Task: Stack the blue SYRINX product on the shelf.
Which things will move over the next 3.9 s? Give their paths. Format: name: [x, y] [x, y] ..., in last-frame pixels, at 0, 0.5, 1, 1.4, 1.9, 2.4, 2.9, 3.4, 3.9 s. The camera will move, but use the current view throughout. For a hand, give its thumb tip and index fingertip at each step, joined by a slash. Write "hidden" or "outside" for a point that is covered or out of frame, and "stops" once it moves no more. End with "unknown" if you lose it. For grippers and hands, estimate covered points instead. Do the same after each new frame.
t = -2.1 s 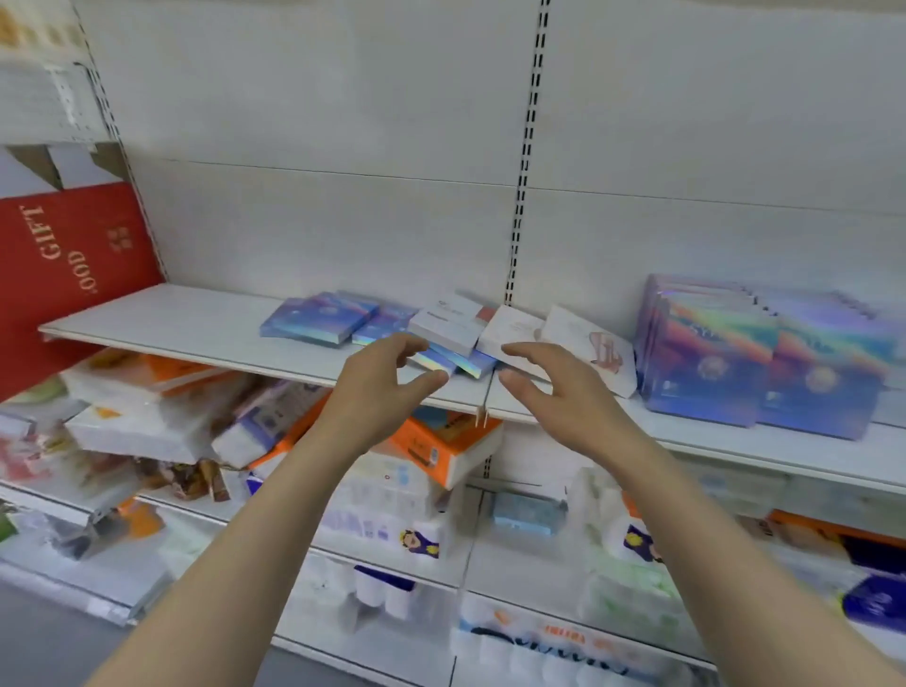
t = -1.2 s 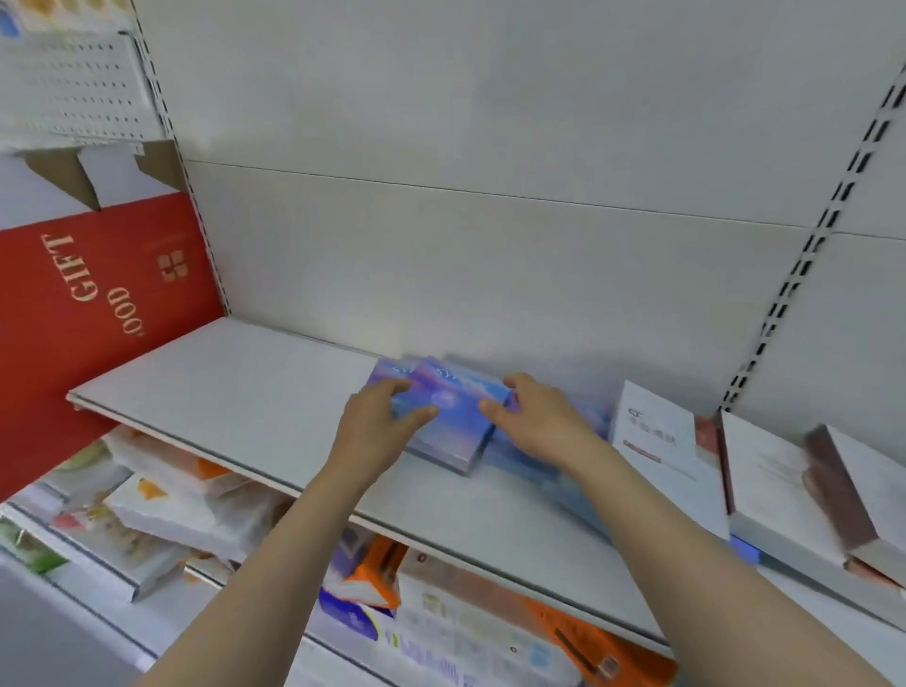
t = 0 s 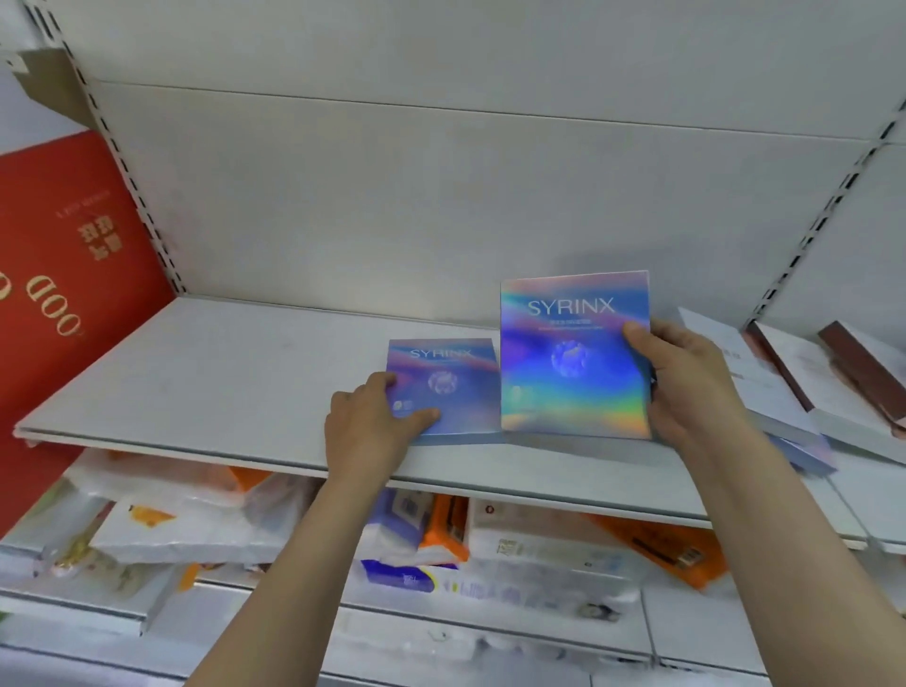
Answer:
blue SYRINX box: [575, 354] [565, 391] [783, 467] outside outside outside outside outside outside
blue SYRINX box: [444, 388] [412, 425] [546, 474] outside outside outside outside outside outside
left hand: [435, 407]/[390, 375] [401, 473]/[323, 427] [545, 559]/[516, 533] outside outside outside outside outside outside
right hand: [623, 329]/[615, 323] [617, 365]/[612, 360] [874, 454]/[848, 431] outside outside outside outside outside outside

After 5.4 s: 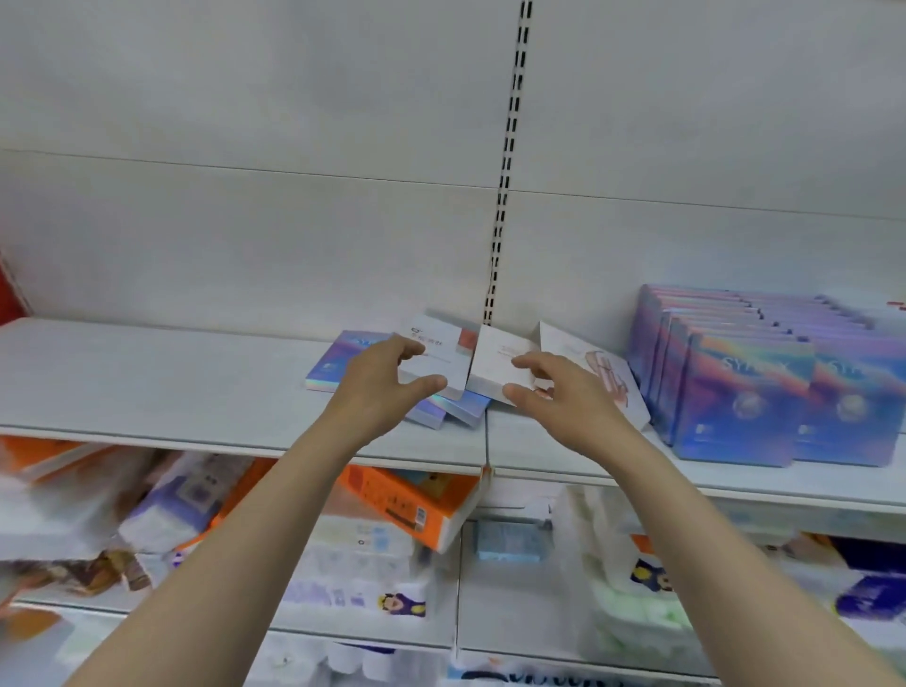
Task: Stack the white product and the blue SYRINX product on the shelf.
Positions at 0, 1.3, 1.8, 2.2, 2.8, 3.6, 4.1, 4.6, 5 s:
white box with red corner: [436, 354] [271, 333] [259, 347] [289, 352] [462, 345] [812, 379] outside outside outside
blue SYRINX box: [344, 360] [380, 368] [385, 358] [423, 354] [611, 378] outside [897, 457] [850, 419] [822, 418]
left hand: [441, 376]/[421, 345] [247, 356]/[231, 349] [233, 377]/[221, 369] [261, 384]/[251, 373] [433, 358]/[432, 349] [772, 395]/[755, 382] [855, 380]/[846, 372] [904, 391]/[875, 325] [887, 390]/[870, 324]
right hand: [506, 384]/[510, 359] [354, 377]/[348, 358] [385, 347]/[409, 346] [437, 351]/[454, 346] [651, 387]/[665, 377] outside outside outside outside

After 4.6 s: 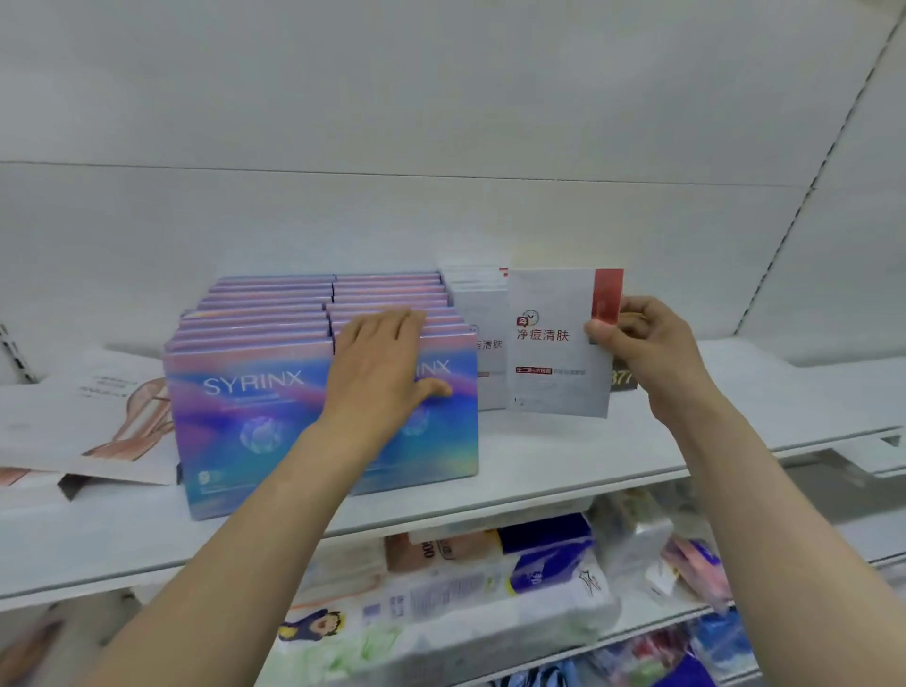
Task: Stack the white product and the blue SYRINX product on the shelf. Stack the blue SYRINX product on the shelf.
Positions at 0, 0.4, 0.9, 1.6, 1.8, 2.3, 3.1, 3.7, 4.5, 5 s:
white box with red corner: [562, 341] [511, 357] [508, 356] [507, 339] stops
left hand: [450, 379]/[420, 304] [446, 378]/[422, 302] [448, 382]/[421, 307] outside outside outside outside outside outside outside
right hand: [588, 323]/[604, 310] [525, 341]/[540, 327] [508, 341]/[535, 324] [122, 262]/[151, 217] outside outside outside outside outside outside/[4, 594]

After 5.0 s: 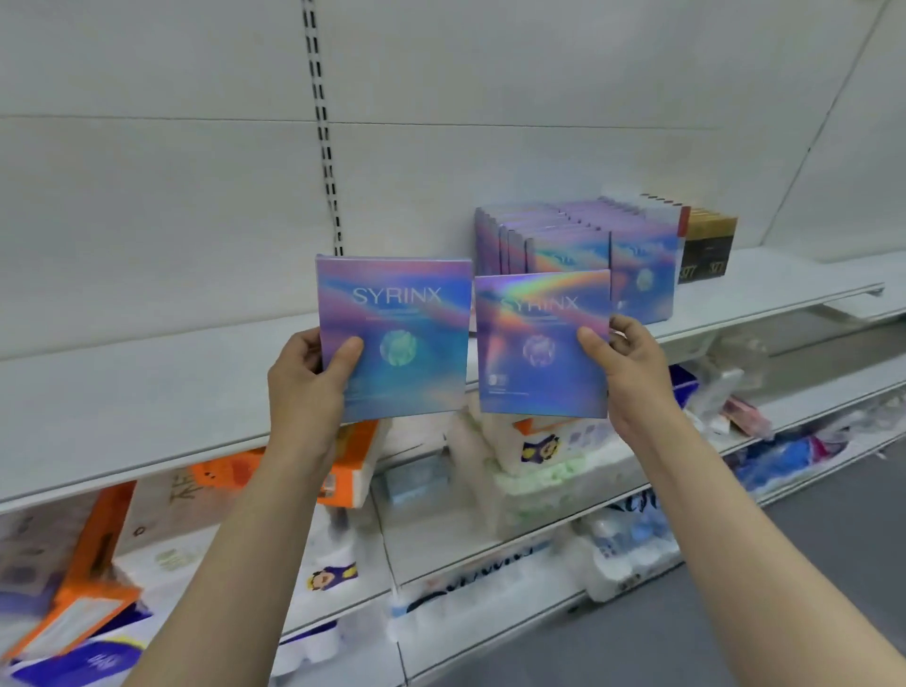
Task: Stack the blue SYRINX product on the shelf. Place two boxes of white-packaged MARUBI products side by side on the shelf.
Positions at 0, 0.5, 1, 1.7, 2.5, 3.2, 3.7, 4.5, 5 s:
blue SYRINX box: [542, 344] [590, 289] [590, 289] [590, 289] [577, 297] stops
blue SYRINX box: [395, 337] [524, 299] [580, 284] [648, 285] [635, 291] stops
white MARUBI box: [447, 294] [447, 294] [447, 294] [447, 294] [447, 294] [391, 314] [329, 334] [321, 335] [332, 339]
white MARUBI box: [383, 326] [383, 326] [383, 326] [383, 326] [383, 326] [383, 326] [411, 314] [392, 310] [407, 300]
left hand: [355, 340]/[342, 332] [513, 300]/[495, 299] [574, 285]/[560, 282] [589, 310]/[586, 244] [551, 279]/[522, 237] [371, 310]/[331, 301] [283, 342]/[276, 348] [275, 345]/[273, 353] [277, 347]/[275, 339]
right hand: [579, 331]/[592, 322] [600, 278]/[603, 272] [620, 267]/[608, 262] [663, 269]/[677, 255] [627, 235]/[650, 199] [411, 315]/[398, 312] [411, 311]/[423, 289] [394, 333]/[402, 316] [412, 310]/[424, 297]

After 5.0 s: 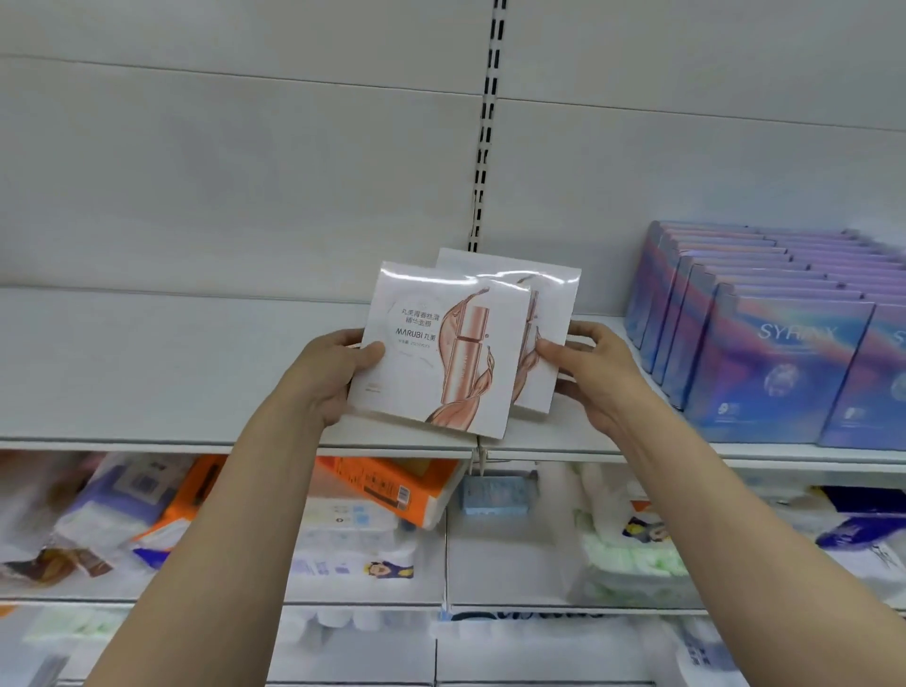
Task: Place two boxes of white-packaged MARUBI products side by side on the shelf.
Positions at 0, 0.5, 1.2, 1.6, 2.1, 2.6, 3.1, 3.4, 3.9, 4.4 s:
white MARUBI box: [440, 350] [622, 282] outside outside outside outside outside outside outside outside
white MARUBI box: [535, 329] [896, 294] outside outside outside outside outside stops
left hand: [381, 350]/[381, 339] [608, 326]/[587, 287] outside outside outside outside outside outside outside outside
right hand: [538, 344]/[557, 328] outside outside outside outside outside outside outside outside outside

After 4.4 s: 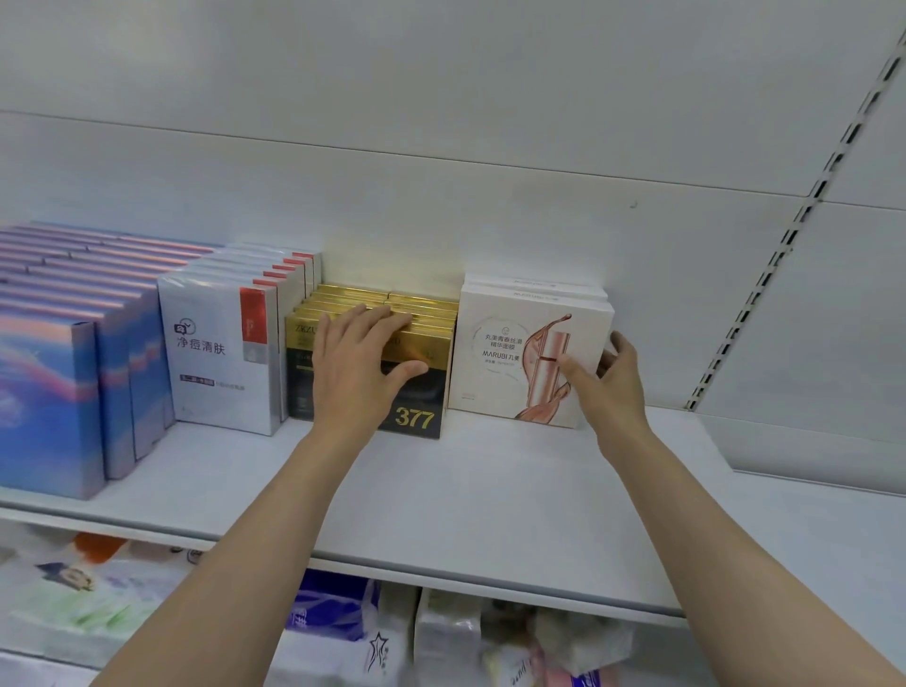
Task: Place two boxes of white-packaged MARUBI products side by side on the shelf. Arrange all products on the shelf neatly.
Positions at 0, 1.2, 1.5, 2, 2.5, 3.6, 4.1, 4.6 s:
blue SYRINX box: [42, 408] [42, 408] [42, 408] [42, 408] [64, 404] [87, 402] [79, 404] [54, 401]
left hand: [423, 357]/[404, 312] [337, 349]/[347, 285] outside/[17, 278] outside outside outside outside outside
right hand: [563, 356]/[598, 334] [466, 322]/[502, 303] [146, 354]/[197, 278] outside outside/[62, 310] outside/[92, 288] outside/[85, 288] outside/[101, 283]

